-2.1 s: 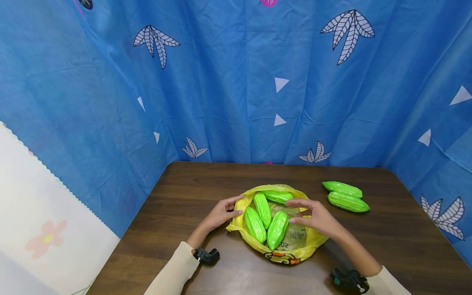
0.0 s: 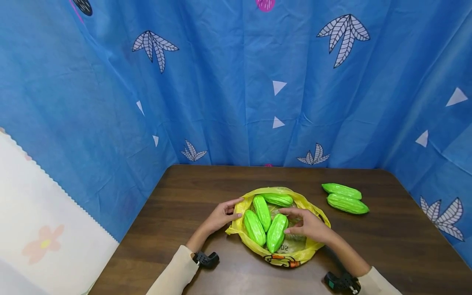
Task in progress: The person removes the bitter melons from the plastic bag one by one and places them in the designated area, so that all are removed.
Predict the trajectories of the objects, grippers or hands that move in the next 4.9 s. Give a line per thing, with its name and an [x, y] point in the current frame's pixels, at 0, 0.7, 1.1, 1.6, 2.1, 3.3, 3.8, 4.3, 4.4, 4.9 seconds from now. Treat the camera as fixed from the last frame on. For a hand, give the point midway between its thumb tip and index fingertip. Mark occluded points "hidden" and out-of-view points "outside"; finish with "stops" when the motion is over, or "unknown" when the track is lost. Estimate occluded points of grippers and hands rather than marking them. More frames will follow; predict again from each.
green bitter melon: [277, 234] [276, 235] [277, 236] [278, 235] [281, 232] [288, 214] [293, 207] [302, 205] [304, 207] [313, 209]
right hand: [282, 222] [282, 225] [283, 228] [284, 229] [287, 226] [297, 211] [303, 207] [313, 205] [316, 207] [325, 210]

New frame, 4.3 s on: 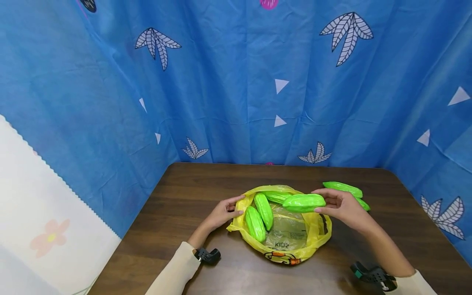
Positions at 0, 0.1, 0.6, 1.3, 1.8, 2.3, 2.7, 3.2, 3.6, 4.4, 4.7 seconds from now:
green bitter melon: [304, 203] [306, 205] [316, 208] [329, 215] [339, 220] [347, 221] [351, 220] [355, 221] stops
right hand: [315, 203] [317, 205] [327, 208] [341, 214] [350, 217] [359, 221] [363, 222] [368, 223] [370, 222] stops

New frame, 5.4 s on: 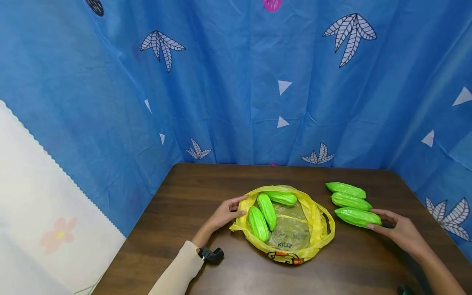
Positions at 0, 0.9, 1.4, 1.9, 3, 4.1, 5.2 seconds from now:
right hand: [373, 219] [376, 213] [357, 207] [337, 204] [305, 196] [280, 204] [270, 212]

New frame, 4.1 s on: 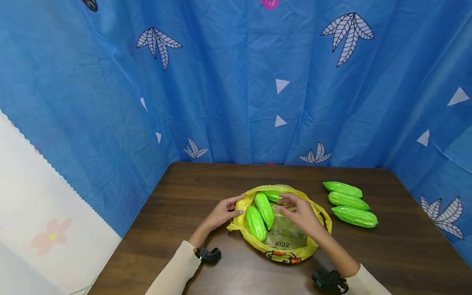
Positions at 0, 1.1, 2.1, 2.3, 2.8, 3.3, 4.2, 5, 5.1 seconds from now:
green bitter melon: [264, 210] [264, 210] [264, 210] [264, 210] [264, 209] [265, 207] [266, 205] [271, 201] [271, 201]
right hand: [278, 203] [267, 211] [267, 212] [267, 212] [269, 212] [270, 210] [273, 207] [279, 201] [279, 201]

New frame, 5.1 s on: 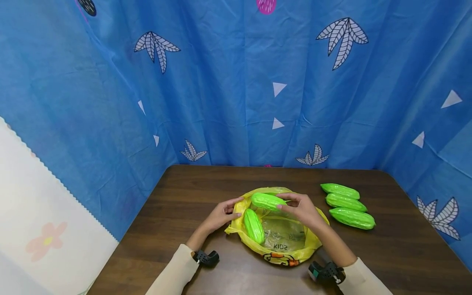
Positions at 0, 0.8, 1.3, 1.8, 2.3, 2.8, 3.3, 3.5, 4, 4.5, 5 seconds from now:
green bitter melon: [269, 203] [276, 197] [280, 195] [284, 192] [295, 191] [307, 199] [318, 205] [322, 207] [333, 214] [340, 219] [347, 222]
right hand: [277, 202] [285, 197] [289, 194] [295, 191] [306, 191] [320, 200] [333, 205] [336, 207] [348, 215] [354, 220] [363, 224]

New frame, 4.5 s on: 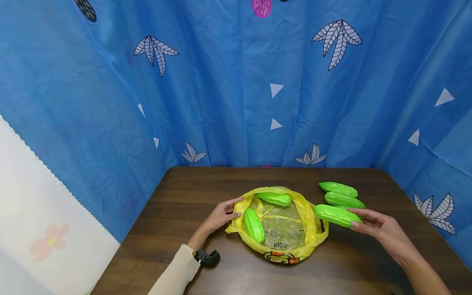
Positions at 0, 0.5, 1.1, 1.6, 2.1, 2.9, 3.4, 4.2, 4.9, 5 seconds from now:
green bitter melon: [339, 216] [346, 220] [352, 221] [352, 224] [352, 228] stops
right hand: [353, 217] [361, 221] [368, 223] [367, 227] [367, 230] [370, 232] [371, 231] [373, 234] [380, 221] [378, 219]

